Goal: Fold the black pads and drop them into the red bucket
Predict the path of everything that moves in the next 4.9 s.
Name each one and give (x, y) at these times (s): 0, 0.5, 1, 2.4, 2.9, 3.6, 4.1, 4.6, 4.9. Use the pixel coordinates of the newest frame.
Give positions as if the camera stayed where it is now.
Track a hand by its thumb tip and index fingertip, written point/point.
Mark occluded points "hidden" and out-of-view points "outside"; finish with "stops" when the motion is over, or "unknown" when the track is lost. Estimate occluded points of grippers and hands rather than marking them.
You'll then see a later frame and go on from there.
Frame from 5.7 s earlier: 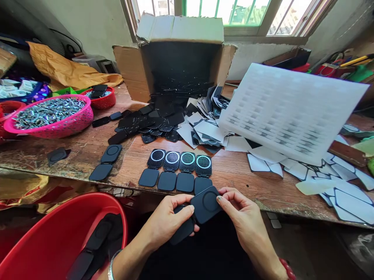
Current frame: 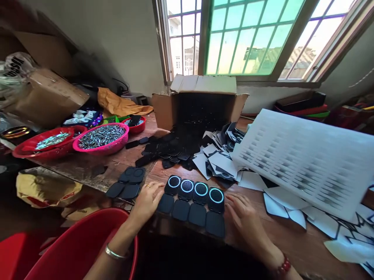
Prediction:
white sticker backing sheet: hidden (222, 163) (222, 148) (211, 209) (196, 196) (198, 199) (208, 199) (248, 212) (245, 203)
black cover sticker with embossed ring: hidden hidden hidden hidden (238, 169) (157, 213) (164, 213) (193, 213) (210, 200)
left hand: (163, 190)/(166, 187) (163, 190)/(166, 182) (162, 190)/(163, 181) (216, 198)/(214, 191) (194, 189)/(196, 185) (193, 194)/(189, 180) (208, 187)/(201, 178) (242, 204)/(229, 192) (245, 190)/(235, 183)
right hand: (228, 204)/(224, 197) (217, 163)/(219, 162) (224, 145)/(225, 145) (214, 189)/(213, 196) (245, 167)/(247, 172) (196, 191)/(191, 188) (211, 196)/(205, 191) (250, 231)/(237, 220) outside

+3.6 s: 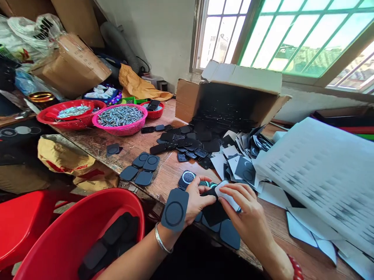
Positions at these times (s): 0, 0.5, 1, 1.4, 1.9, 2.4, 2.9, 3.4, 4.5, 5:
black hinged folding pad: (183, 187) (183, 187) (183, 187) (183, 187) (183, 187) (183, 187) (183, 187) (183, 187) (194, 203) (218, 220)
white sticker backing sheet: (219, 204) (229, 207) (274, 231) (264, 217) (302, 232) (314, 232) (308, 232) stops
black cover sticker with embossed ring: (175, 209) (186, 213) (216, 219) (230, 206) (281, 241) (304, 255) (262, 223) (187, 233) (152, 200) (178, 213)
black cover sticker with embossed ring: hidden hidden hidden outside outside outside (359, 262) (236, 223) (223, 201) (240, 214)
left hand: (218, 199)/(211, 181) (242, 197)/(227, 182) (279, 225)/(256, 204) (274, 206)/(259, 194) (307, 236)/(311, 222) (341, 261)/(330, 244) (313, 221)/(312, 227) (236, 224)/(232, 222) (199, 198)/(199, 191) (229, 217)/(228, 208)
right hand: (223, 197)/(218, 192) (243, 207)/(235, 199) (290, 261)/(271, 242) outside outside outside outside (254, 225)/(258, 210) (237, 201)/(236, 205) (255, 215)/(255, 225)

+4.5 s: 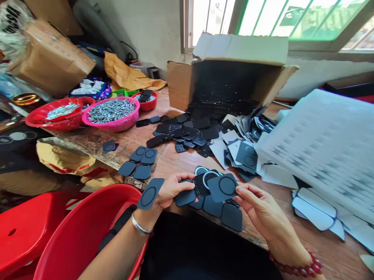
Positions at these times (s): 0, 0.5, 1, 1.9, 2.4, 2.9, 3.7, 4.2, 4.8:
black hinged folding pad: (193, 192) (219, 207) (219, 206) (218, 207) (217, 207) (217, 206) (215, 204) stops
black cover sticker with embossed ring: (150, 194) (177, 204) (178, 205) (176, 204) (176, 204) (175, 207) (175, 208) stops
black cover sticker with embossed ring: (223, 187) (241, 200) (240, 200) (237, 199) (237, 199) (236, 198) (234, 197) (233, 197) (229, 197)
left hand: (198, 188)/(198, 180) (230, 203)/(228, 194) (230, 203)/(229, 194) (228, 202)/(228, 193) (229, 202)/(228, 193) (229, 196)/(225, 193) (225, 195)/(223, 191) stops
right hand: (237, 187)/(236, 191) (257, 200)/(256, 208) (256, 200)/(255, 209) (250, 199)/(251, 207) (250, 199)/(251, 209) (249, 200)/(250, 209) (246, 198)/(247, 208) (246, 199)/(247, 208) (249, 211)/(246, 213)

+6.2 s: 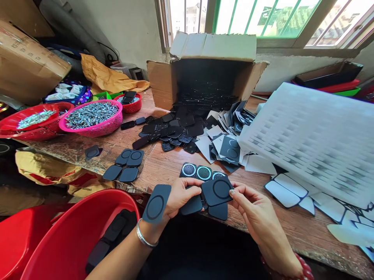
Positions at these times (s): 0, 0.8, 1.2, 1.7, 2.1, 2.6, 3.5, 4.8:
black hinged folding pad: (198, 200) (198, 200) (198, 200) (197, 200) (197, 201) (205, 206) hidden (109, 162)
black cover sticker with embossed ring: (157, 204) (157, 206) (158, 207) (156, 209) (156, 210) (159, 216) hidden (212, 193)
black cover sticker with embossed ring: (217, 191) (217, 190) (216, 190) (215, 190) (214, 191) (219, 195) hidden (117, 155)
right hand: (230, 189)/(232, 199) (228, 189)/(231, 199) (228, 189)/(230, 200) (227, 189)/(229, 198) (228, 190)/(230, 201) (219, 186)/(220, 187) (221, 186)/(222, 188) (231, 187)/(227, 184)

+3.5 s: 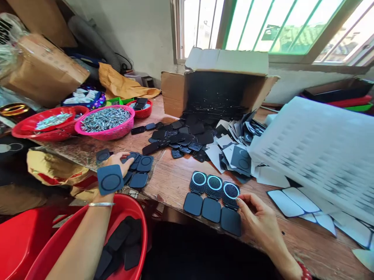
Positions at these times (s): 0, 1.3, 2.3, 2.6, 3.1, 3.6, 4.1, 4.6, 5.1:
black hinged folding pad: (196, 193) (196, 193) (196, 193) (196, 193) (186, 186) (219, 192) (222, 202) (217, 222) (213, 222)
black cover sticker with embossed ring: hidden (228, 206) (214, 182) (220, 178) (216, 179) (200, 190) (218, 200) (238, 211) (232, 213)
right hand: (236, 198)/(235, 201) (251, 201)/(248, 198) (226, 185)/(225, 185) (230, 179)/(230, 180) (228, 182)/(229, 182) (228, 193)/(224, 187) (247, 196)/(239, 201) (248, 204)/(252, 214) (241, 206)/(245, 215)

